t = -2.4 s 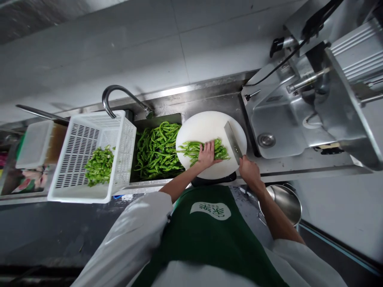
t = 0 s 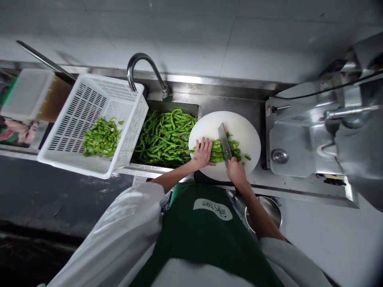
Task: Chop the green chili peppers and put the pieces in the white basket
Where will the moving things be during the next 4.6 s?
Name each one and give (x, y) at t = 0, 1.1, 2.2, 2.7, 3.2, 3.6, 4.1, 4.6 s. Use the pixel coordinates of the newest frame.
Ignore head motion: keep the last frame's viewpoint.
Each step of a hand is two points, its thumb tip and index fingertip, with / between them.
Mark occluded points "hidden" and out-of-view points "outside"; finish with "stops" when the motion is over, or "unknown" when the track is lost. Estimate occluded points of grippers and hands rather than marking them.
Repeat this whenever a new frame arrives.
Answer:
steel cleaver with black handle: (224, 143) (214, 144) (202, 141) (218, 140) (205, 137) (207, 137) (199, 139) (190, 145)
bunch of green chili peppers: (217, 151) (218, 151) (218, 149) (231, 150) (230, 150) stops
left hand: (214, 161)/(211, 141) (207, 160)/(204, 142) (201, 157)/(201, 149) (210, 156)/(209, 148) (203, 149)/(204, 149) (197, 147)/(198, 148) (192, 153)/(193, 152) (191, 156)/(192, 155)
right hand: (229, 162)/(230, 163) (219, 162)/(220, 163) (208, 161)/(209, 160) (222, 161)/(224, 161) (212, 155)/(213, 155) (213, 155)/(214, 155) (206, 157)/(208, 157) (202, 161)/(203, 160)

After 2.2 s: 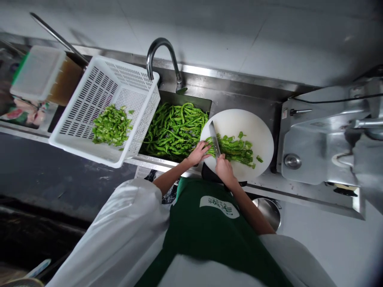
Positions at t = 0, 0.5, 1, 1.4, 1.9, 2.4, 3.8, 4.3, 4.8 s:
steel cleaver with black handle: (214, 140) (231, 140) (218, 136) (221, 136) (212, 138) (202, 142) (268, 164) (255, 160) (257, 163)
bunch of green chili peppers: (230, 149) (244, 151) (243, 151) (243, 152) (241, 153) (241, 152) hidden hidden hidden
heap of chopped green chili pieces: hidden hidden hidden hidden hidden hidden (246, 151) (248, 147) (253, 148)
left hand: (211, 156)/(212, 148) (221, 155)/(221, 148) (214, 148)/(215, 148) (209, 146)/(209, 146) (203, 151)/(203, 150) (202, 154)/(202, 153) (250, 161)/(242, 146) (255, 163)/(253, 155) (257, 166)/(258, 158)
right hand: (219, 160)/(220, 159) (234, 162)/(235, 162) (223, 155)/(224, 155) (225, 155)/(225, 155) (218, 157)/(219, 156) (213, 159)/(214, 159) (267, 178)/(268, 182) (248, 174)/(248, 176) (245, 176)/(244, 180)

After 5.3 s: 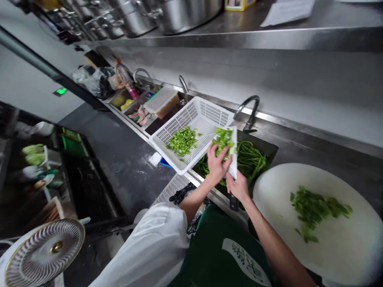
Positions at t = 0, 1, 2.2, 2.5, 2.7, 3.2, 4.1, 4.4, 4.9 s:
steel cleaver with black handle: (231, 151) outside (354, 220) (340, 214) (334, 214) (293, 182) (231, 135) (295, 187) (308, 218)
heap of chopped green chili pieces: (223, 141) (198, 142) hidden hidden hidden hidden hidden hidden hidden
small heap of chopped green chili pieces: (315, 210) (315, 210) (342, 215) (342, 213) (339, 214) (225, 139) (191, 131) hidden hidden
left hand: (230, 155)/(228, 147) (297, 200)/(301, 183) (344, 236)/(344, 207) (346, 232)/(341, 208) (339, 228)/(336, 207) (233, 144)/(228, 132) (202, 149)/(205, 142) (228, 184)/(230, 173) (232, 180)/(234, 178)
right hand: (223, 171)/(227, 176) outside (351, 246)/(354, 250) (326, 233)/(330, 241) (314, 227)/(316, 235) unknown

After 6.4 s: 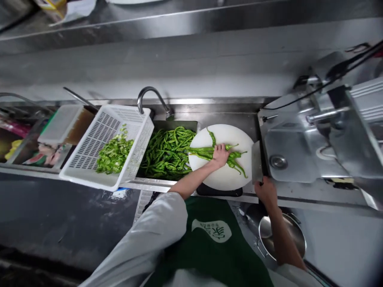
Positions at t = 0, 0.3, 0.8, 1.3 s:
left hand: (225, 156)/(228, 149) (225, 166)/(231, 157) (220, 156)/(224, 155) (218, 168)/(211, 171)

